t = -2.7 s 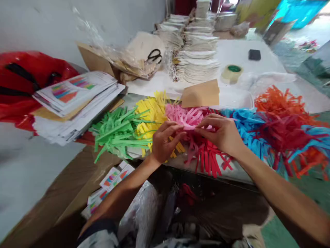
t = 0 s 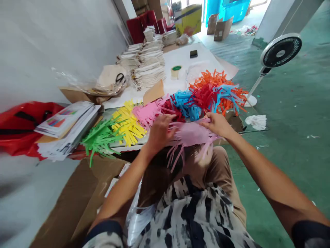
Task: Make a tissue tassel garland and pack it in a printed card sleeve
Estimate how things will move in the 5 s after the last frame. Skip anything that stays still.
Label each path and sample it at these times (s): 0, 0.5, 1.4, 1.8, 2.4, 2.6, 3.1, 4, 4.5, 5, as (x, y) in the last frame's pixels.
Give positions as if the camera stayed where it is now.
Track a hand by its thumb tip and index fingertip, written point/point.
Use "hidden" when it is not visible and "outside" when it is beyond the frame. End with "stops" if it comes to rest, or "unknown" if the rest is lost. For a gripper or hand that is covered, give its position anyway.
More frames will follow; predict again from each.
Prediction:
pink fringed tissue sheet: (192, 134) (195, 131) (189, 128) (189, 128) (196, 124) (195, 124) (186, 129) (192, 128) (192, 126) (195, 128)
left hand: (180, 131)/(180, 120) (190, 143)/(195, 132) (180, 128)/(178, 132) (180, 127)/(178, 130) (188, 132)/(196, 129) (189, 134)/(197, 130) (165, 130)/(167, 130) (182, 128)/(179, 131) (186, 126)/(188, 123) (187, 136)/(192, 131)
right hand: (200, 124)/(204, 123) (199, 142)/(194, 130) (196, 125)/(200, 128) (196, 125)/(200, 128) (225, 116)/(224, 112) (206, 133)/(199, 125) (202, 138)/(197, 132) (202, 126)/(206, 131) (200, 130)/(197, 128) (207, 136)/(201, 130)

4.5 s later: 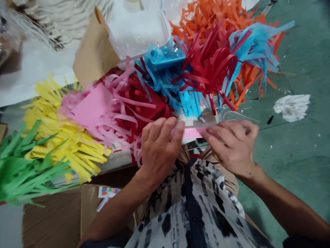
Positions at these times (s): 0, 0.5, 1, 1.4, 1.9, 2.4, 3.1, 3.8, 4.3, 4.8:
pink fringed tissue sheet: (193, 132) (199, 134) (189, 137) (197, 139) (196, 140) (194, 140) (190, 143) (196, 141) (195, 141) (193, 141)
left hand: (182, 134)/(186, 128) (187, 151)/(194, 140) (180, 153)/(180, 144) (190, 150)/(190, 142) (183, 146)/(181, 146) (178, 141)/(175, 144) (174, 153)/(182, 145) (188, 144)/(186, 145) (186, 142)/(185, 144) (180, 141)/(176, 143)
right hand: (208, 137)/(202, 133) (222, 149)/(212, 140) (206, 145)/(202, 136) (211, 145)/(208, 139) (213, 142)/(212, 140) (210, 138)/(213, 135) (211, 147)/(199, 143) (210, 142)/(207, 140) (206, 142)/(204, 141) (209, 141)/(211, 142)

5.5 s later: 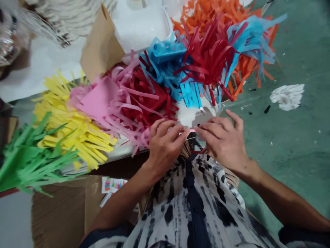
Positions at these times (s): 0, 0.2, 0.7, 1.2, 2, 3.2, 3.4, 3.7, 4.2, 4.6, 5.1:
pink fringed tissue sheet: (192, 130) (193, 139) (216, 154) (212, 169) (145, 151) (140, 159) (144, 166) (151, 167) (160, 163) (159, 166) (164, 166)
left hand: (184, 135)/(191, 131) (188, 144)/(193, 141) (214, 158)/(210, 151) (221, 160)/(211, 157) (152, 133)/(150, 125) (157, 148)/(159, 149) (161, 154)/(163, 158) (167, 157)/(167, 161) (179, 157)/(177, 159) (178, 156)/(179, 161) (182, 157)/(183, 161)
right hand: (205, 136)/(195, 129) (202, 140)/(190, 138) (224, 148)/(218, 150) (213, 146)/(211, 146) (146, 29)/(149, 31) (164, 145)/(161, 141) (171, 152)/(165, 152) (180, 152)/(175, 156) (190, 152)/(188, 158) (189, 154)/(187, 154) (191, 155)/(190, 156)

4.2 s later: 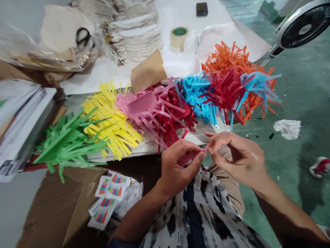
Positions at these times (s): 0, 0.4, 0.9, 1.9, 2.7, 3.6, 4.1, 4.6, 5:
pink fringed tissue sheet: (188, 157) (188, 158) (193, 159) (195, 155) (200, 156) (218, 154) (215, 145) (223, 106) (227, 84)
left hand: (205, 154)/(203, 155) (204, 153)/(205, 156) (207, 155)/(209, 156) (210, 153)/(208, 154) (217, 158)/(213, 156) (220, 157)/(218, 164) (215, 150)/(207, 155) (137, 107)/(134, 100) (139, 107)/(139, 108)
right hand: (211, 153)/(213, 154) (211, 154)/(213, 151) (213, 155)/(216, 152) (218, 154)/(224, 152) (220, 155)/(222, 155) (226, 152)/(227, 155) (229, 140)/(226, 142) unknown

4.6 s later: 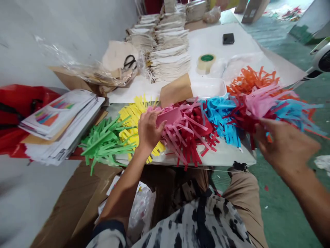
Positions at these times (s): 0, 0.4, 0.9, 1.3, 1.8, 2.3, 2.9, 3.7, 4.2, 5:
pink fringed tissue sheet: (252, 131) (257, 108) stops
pink fringed tissue sheet: (169, 118) (173, 120) (161, 117) (158, 116) (158, 106) (245, 227) (234, 164) (226, 164) (222, 158) (221, 156)
left hand: (165, 120)/(163, 113) (168, 120)/(167, 121) (160, 115)/(161, 115) (137, 115)/(141, 111) (139, 100)/(144, 102) unknown

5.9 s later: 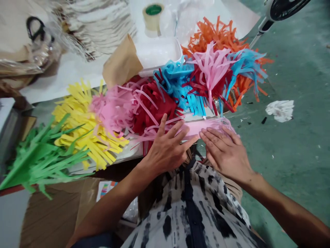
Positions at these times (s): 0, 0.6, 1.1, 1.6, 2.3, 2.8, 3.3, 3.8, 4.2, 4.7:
pink fringed tissue sheet: (196, 129) (196, 134) (194, 131) (192, 131) (187, 131) (198, 129) (193, 128) (192, 128) (183, 130) (194, 131)
left hand: (186, 148)/(198, 138) (189, 153)/(192, 141) (180, 136)/(177, 138) (178, 131)/(175, 136) unknown
right hand: (207, 150)/(197, 135) (212, 142)/(199, 140) (210, 131)/(211, 131) (207, 126)/(212, 129) (218, 138)/(207, 133) (209, 133)/(205, 130) (208, 127)/(210, 127) (204, 126)/(202, 126) (210, 135)/(199, 133) (203, 133)/(200, 132)

